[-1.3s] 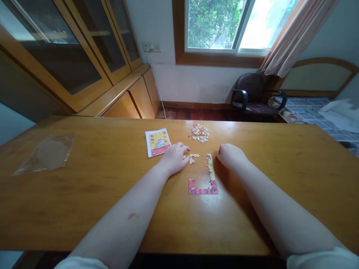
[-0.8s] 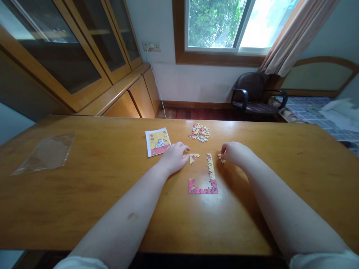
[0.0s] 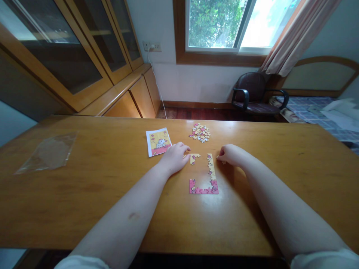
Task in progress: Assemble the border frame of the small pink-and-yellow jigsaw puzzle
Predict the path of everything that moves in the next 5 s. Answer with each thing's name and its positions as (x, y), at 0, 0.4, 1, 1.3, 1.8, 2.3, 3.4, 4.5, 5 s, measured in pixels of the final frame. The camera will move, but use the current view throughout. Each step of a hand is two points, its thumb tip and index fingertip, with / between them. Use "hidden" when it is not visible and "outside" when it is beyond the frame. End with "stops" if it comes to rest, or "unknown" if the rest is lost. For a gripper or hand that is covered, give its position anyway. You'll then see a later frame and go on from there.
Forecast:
yellow jigsaw edge piece: (218, 157) (218, 156) (217, 157) (216, 157) (218, 158) (198, 158) (198, 157) (193, 166) (193, 166)
left hand: (189, 154)/(190, 151) (188, 154)/(189, 152) (189, 155)/(190, 152) (189, 154)/(190, 153) (189, 155)/(190, 153) (196, 160)/(196, 160) (192, 155)/(192, 158) (192, 162)/(193, 161) (192, 161)/(194, 160)
right hand: (220, 159)/(222, 162) (220, 158)/(223, 157) (220, 159)/(221, 160) (219, 159)/(218, 156) (221, 159)/(219, 160) (197, 160)/(199, 161) (199, 158)/(198, 160) (198, 166)/(197, 168) (198, 166)/(197, 167)

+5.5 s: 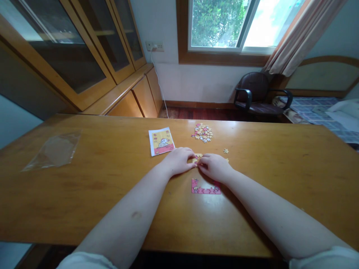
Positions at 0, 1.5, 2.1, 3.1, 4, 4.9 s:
left hand: (197, 165)/(197, 160) (196, 166)/(195, 160) (196, 166)/(196, 156) (176, 149)/(181, 148) (179, 153)/(181, 153) (182, 149)/(183, 151)
right hand: (199, 165)/(199, 167) (213, 147)/(211, 149) (230, 148)/(229, 148) (229, 138)/(227, 138) (230, 139)/(231, 143) (226, 162)/(229, 161)

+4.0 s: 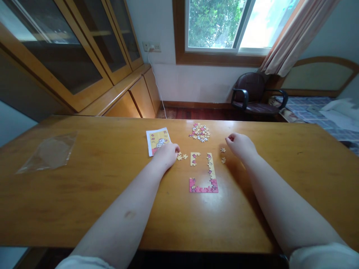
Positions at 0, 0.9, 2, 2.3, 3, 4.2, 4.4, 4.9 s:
yellow jigsaw edge piece: (223, 160) (221, 158) (202, 157) (200, 156) (200, 153) (205, 155) stops
left hand: (177, 153)/(179, 153) (180, 149)/(180, 151) (196, 156)/(196, 157) (198, 157)/(197, 159) (196, 152)/(195, 155) (200, 167)/(202, 155) stops
right hand: (227, 139)/(227, 142) (223, 161)/(226, 160) (205, 159)/(204, 158) (202, 158)/(202, 158) (203, 153)/(202, 155) (209, 154)/(209, 157) (209, 154)/(208, 156) (211, 148)/(211, 153)

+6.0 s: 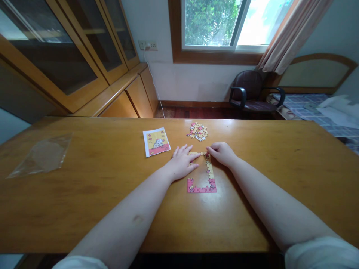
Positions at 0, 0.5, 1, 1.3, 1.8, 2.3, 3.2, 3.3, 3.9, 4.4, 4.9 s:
yellow jigsaw edge piece: hidden hidden hidden hidden hidden hidden (182, 157) (182, 157) (182, 157) (193, 153) (194, 154)
left hand: (198, 165)/(200, 154) (198, 165)/(200, 154) (198, 165)/(200, 154) (193, 158)/(195, 150) (192, 159)/(194, 155) (191, 159)/(193, 155) (178, 149)/(181, 149) (176, 150)/(180, 149) (182, 157)/(181, 157) (190, 152)/(191, 149) (193, 153)/(192, 152)
right hand: (207, 148)/(208, 155) (207, 148)/(207, 155) (206, 148)/(208, 156) (206, 149)/(208, 155) (204, 154)/(203, 154) (204, 152)/(203, 153) (208, 145)/(209, 149) (208, 145)/(209, 149) (208, 146)/(208, 149) (199, 154)/(199, 152) (198, 155)/(196, 153)

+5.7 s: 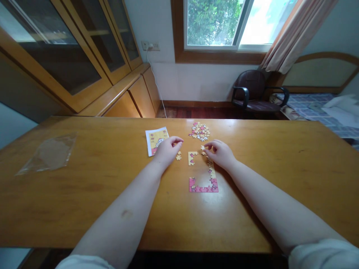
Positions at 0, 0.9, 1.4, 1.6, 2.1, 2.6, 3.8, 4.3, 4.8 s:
left hand: (181, 143)/(183, 142) (194, 161)/(197, 155) (194, 160)/(197, 155) (194, 161)/(197, 155) (195, 160)/(197, 155) (194, 160)/(197, 155) (197, 165)/(200, 154) (197, 162)/(198, 154) (195, 158)/(196, 154)
right hand: (205, 150)/(204, 147) (204, 155)/(202, 153) (203, 155)/(201, 153) (202, 156)/(201, 154) (201, 155)/(201, 154) stops

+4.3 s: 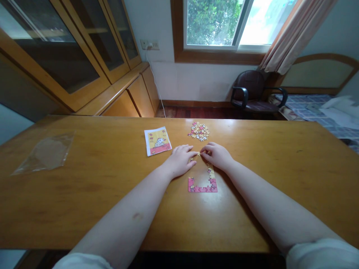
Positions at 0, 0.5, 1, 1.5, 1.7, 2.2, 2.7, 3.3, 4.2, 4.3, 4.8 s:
left hand: (196, 162)/(198, 154) (194, 158)/(196, 154) (195, 160)/(197, 155) (193, 162)/(192, 152) (193, 163)/(193, 153) (184, 148)/(185, 146) (177, 141)/(178, 141) (179, 143)/(180, 144) stops
right hand: (202, 153)/(201, 154) (202, 153)/(201, 152) (202, 154)/(200, 154) (210, 147)/(210, 151) (208, 148)/(210, 154) (224, 144)/(222, 145) (223, 148)/(219, 148) (221, 149)/(217, 148) (218, 149)/(220, 149) (217, 149)/(220, 148) (219, 152)/(219, 149)

